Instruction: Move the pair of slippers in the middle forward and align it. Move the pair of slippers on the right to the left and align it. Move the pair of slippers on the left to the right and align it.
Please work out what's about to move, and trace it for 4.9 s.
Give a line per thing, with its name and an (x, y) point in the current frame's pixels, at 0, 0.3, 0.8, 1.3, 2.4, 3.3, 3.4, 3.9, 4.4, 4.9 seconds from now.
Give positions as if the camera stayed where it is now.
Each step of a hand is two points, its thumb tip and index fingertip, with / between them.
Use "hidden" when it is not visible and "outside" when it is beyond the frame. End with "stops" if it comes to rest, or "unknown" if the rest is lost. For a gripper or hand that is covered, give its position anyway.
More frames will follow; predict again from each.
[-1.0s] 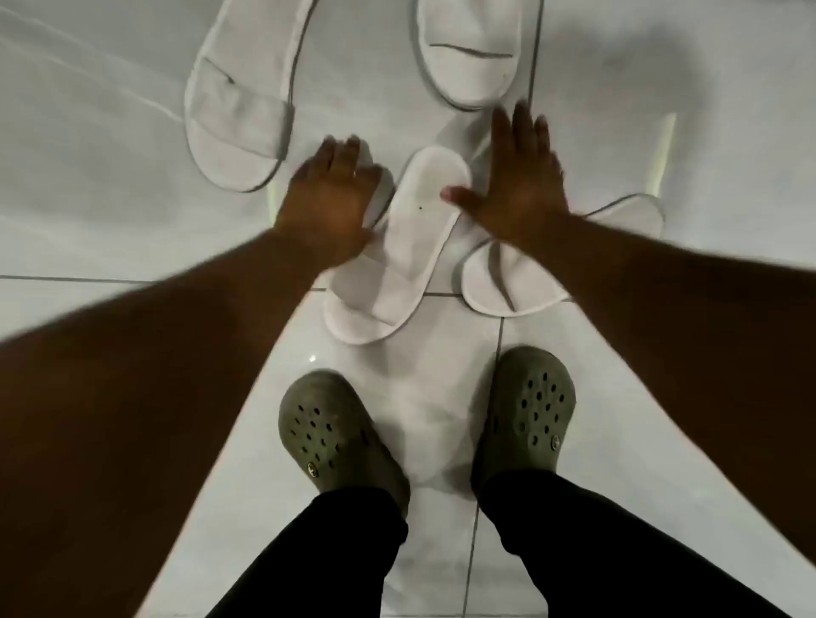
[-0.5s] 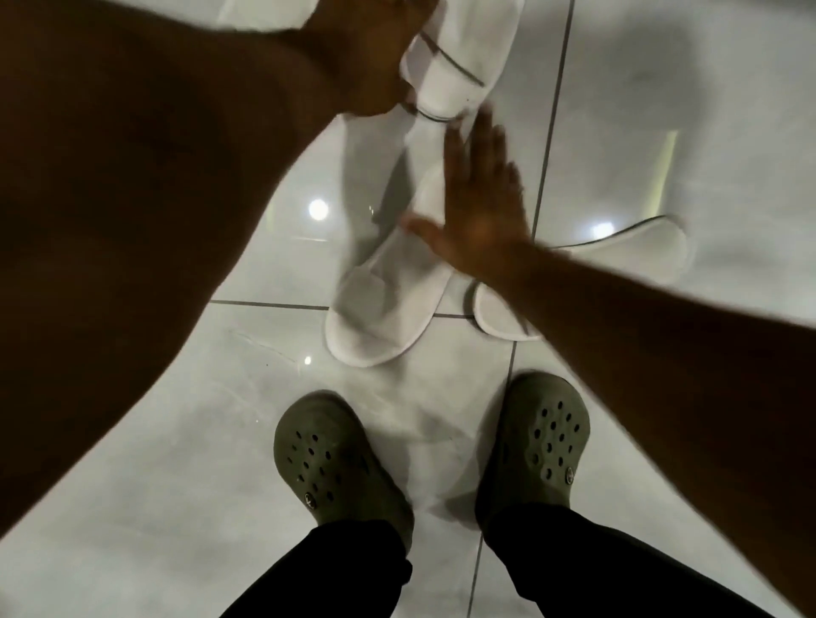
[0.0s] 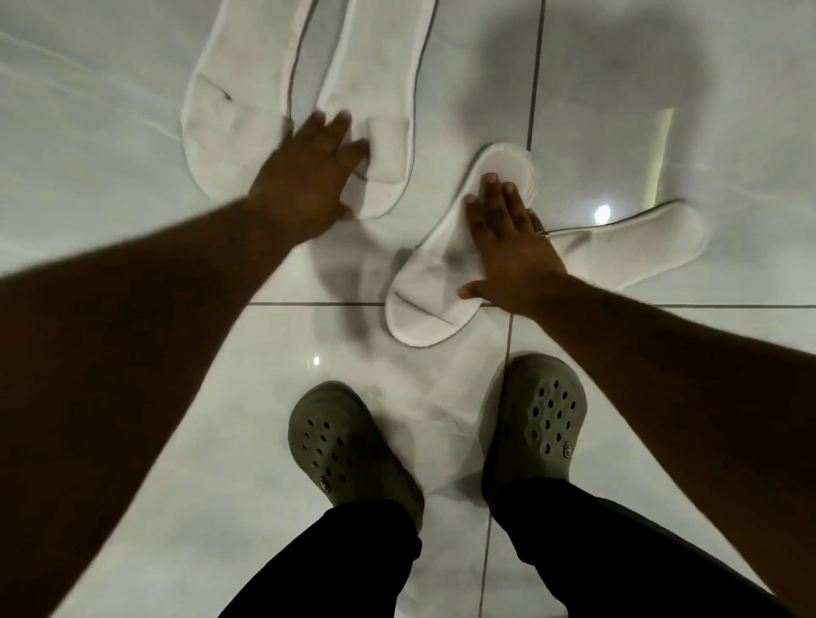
white slipper: (242, 87) (242, 87) (242, 87) hidden (516, 175) (543, 198) stops
white slipper: (372, 89) (317, 194) (281, 203) (285, 195) (285, 195) (285, 195) (285, 195) (245, 190) (232, 190) outside
white slipper: (459, 245) (426, 225) (354, 214) (368, 235) (368, 235) (368, 235) (368, 235) (336, 192) (322, 198) (108, 187)
white slipper: (606, 255) (606, 255) (606, 255) hidden (672, 183) (663, 192) stops
left hand: (345, 215)/(359, 136) (300, 318)/(304, 255) (260, 321)/(258, 262) unknown
right hand: (460, 291)/(475, 190) (435, 274)/(430, 170) (376, 258)/(331, 162) unknown

